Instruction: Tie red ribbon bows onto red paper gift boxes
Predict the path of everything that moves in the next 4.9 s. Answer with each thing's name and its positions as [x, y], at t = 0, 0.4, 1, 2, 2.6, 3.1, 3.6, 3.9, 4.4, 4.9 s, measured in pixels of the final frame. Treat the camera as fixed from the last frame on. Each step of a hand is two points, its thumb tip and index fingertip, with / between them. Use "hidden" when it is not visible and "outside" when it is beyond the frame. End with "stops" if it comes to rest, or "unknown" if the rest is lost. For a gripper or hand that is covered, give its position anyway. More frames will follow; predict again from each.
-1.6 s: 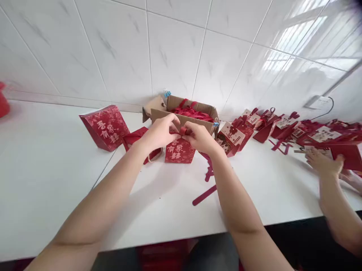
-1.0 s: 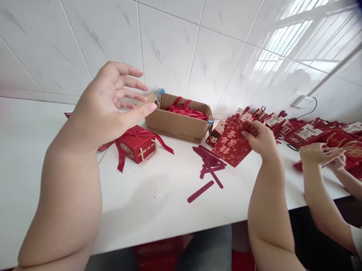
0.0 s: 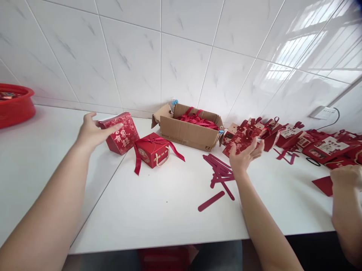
red floral gift box: [120, 133] [148, 144] [197, 164] [196, 166] [196, 166] [196, 166] [196, 166] [197, 166] [195, 165] [194, 164]
gold strap: hidden hidden hidden hidden hidden [184, 123] [256, 126] hidden hidden hidden
right hand: [234, 145]/[256, 136] [214, 153]/[226, 140] [214, 158]/[213, 145] [229, 143]/[221, 142] [178, 129]/[178, 125] [189, 117]/[187, 118] [241, 143]/[241, 143] [217, 156]/[216, 157] [214, 157]/[210, 159] [203, 153]/[208, 140]

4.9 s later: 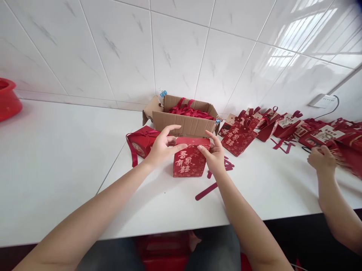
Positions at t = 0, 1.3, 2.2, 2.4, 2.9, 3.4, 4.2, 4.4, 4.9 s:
red floral gift box: [190, 157] [175, 159] [180, 163] [181, 163] [181, 159] [181, 158] [181, 168] [182, 166] [181, 165]
gold strap: hidden [201, 150] [193, 196] [196, 202] [202, 210] [201, 208] [199, 196] [196, 194] [194, 192]
left hand: [186, 145]/[182, 130] [172, 149]/[171, 146] [179, 158]/[178, 149] [179, 161]/[184, 150] [184, 178]/[185, 180] [184, 175]/[182, 178] [181, 167]/[174, 146] [180, 163]/[166, 151] [180, 163]/[164, 152]
right hand: [198, 146]/[203, 133] [208, 155]/[204, 151] [193, 166]/[189, 171] [192, 172]/[189, 177] [190, 184]/[188, 187] [189, 180]/[188, 185] [197, 166]/[195, 170] [196, 165]/[194, 170] [197, 163]/[194, 168]

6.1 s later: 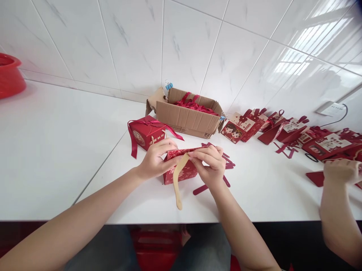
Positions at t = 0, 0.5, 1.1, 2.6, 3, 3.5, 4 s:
red floral gift box: [181, 166] [184, 156] [183, 155] [186, 153] [186, 151] [189, 152] [190, 155]
gold strap: [176, 181] [181, 194] [178, 158] [178, 157] [179, 160] [180, 159] [180, 163]
left hand: [183, 158]/[181, 158] [185, 170]/[187, 152] [174, 154]/[187, 154] [180, 157]/[186, 154] [180, 159]/[189, 156] [176, 160]/[185, 153] [176, 162]/[184, 155]
right hand: [193, 154]/[190, 156] [190, 162]/[192, 163] [182, 165]/[183, 168] [184, 161]/[184, 162] [185, 160]/[186, 162] [187, 159]/[189, 157] [186, 164]/[187, 161]

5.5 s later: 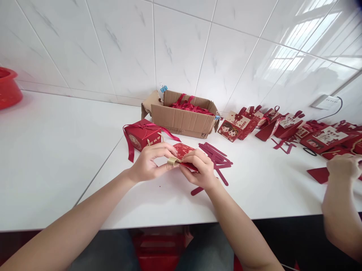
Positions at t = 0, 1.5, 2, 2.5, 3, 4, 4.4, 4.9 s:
red floral gift box: [184, 155] [250, 151] [248, 152] [247, 144] [238, 137] stops
square red gift box with ribbon and rope handle: [144, 135] [144, 135] [144, 135] [144, 135] [144, 136] [166, 155] [160, 156] [161, 159]
gold strap: [173, 161] [280, 139] [264, 138] [262, 135] [252, 127] stops
left hand: [177, 164]/[177, 163] [156, 163]/[156, 159] [155, 161]/[153, 157] [153, 160]/[151, 156] [149, 155]/[137, 143] [156, 165]/[150, 133] [143, 147]/[148, 133] [136, 138]/[127, 150]
right hand: [181, 164]/[182, 164] [261, 138]/[262, 139] [256, 142]/[255, 140] [247, 144]/[265, 139] unknown

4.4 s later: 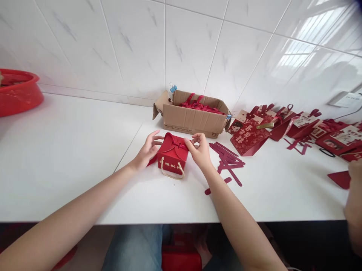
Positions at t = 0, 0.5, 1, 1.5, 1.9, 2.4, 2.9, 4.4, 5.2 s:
square red gift box with ribbon and rope handle: [173, 154] [174, 157] [178, 158] [179, 159] [179, 159] [174, 169] [175, 172] [179, 165] [182, 167]
left hand: [159, 146]/[161, 132] [151, 137]/[143, 148] [149, 150]/[139, 152] [146, 151]/[137, 152] [146, 154]/[139, 155] [144, 153]/[138, 153] [150, 153]/[146, 153] [166, 156]/[155, 162] [155, 155]/[147, 158]
right hand: [185, 139]/[191, 139] [184, 140]/[190, 149] [189, 143]/[198, 153] [191, 146]/[200, 154] [191, 146]/[198, 155] [195, 162]/[198, 170] [197, 174]/[194, 178] [194, 157]/[198, 167] [197, 156]/[204, 162]

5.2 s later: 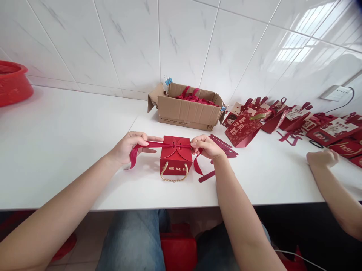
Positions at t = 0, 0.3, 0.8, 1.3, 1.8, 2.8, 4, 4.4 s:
square red gift box with ribbon and rope handle: [176, 156] [176, 156] [176, 156] [177, 156] [177, 158] [179, 161] [183, 153] [183, 152]
left hand: [149, 145]/[141, 147] [147, 148]/[146, 144] [161, 150]/[163, 155] [177, 127]/[176, 134] [185, 128]/[183, 130] [168, 141]/[158, 147] [171, 139]/[159, 139] [183, 126]/[177, 123]
right hand: [190, 145]/[197, 151] [192, 149]/[194, 155] [200, 146]/[195, 145] [186, 138]/[180, 137] [181, 140]/[177, 135] [184, 139]/[185, 143] [185, 134]/[184, 136] [185, 139]/[179, 138]

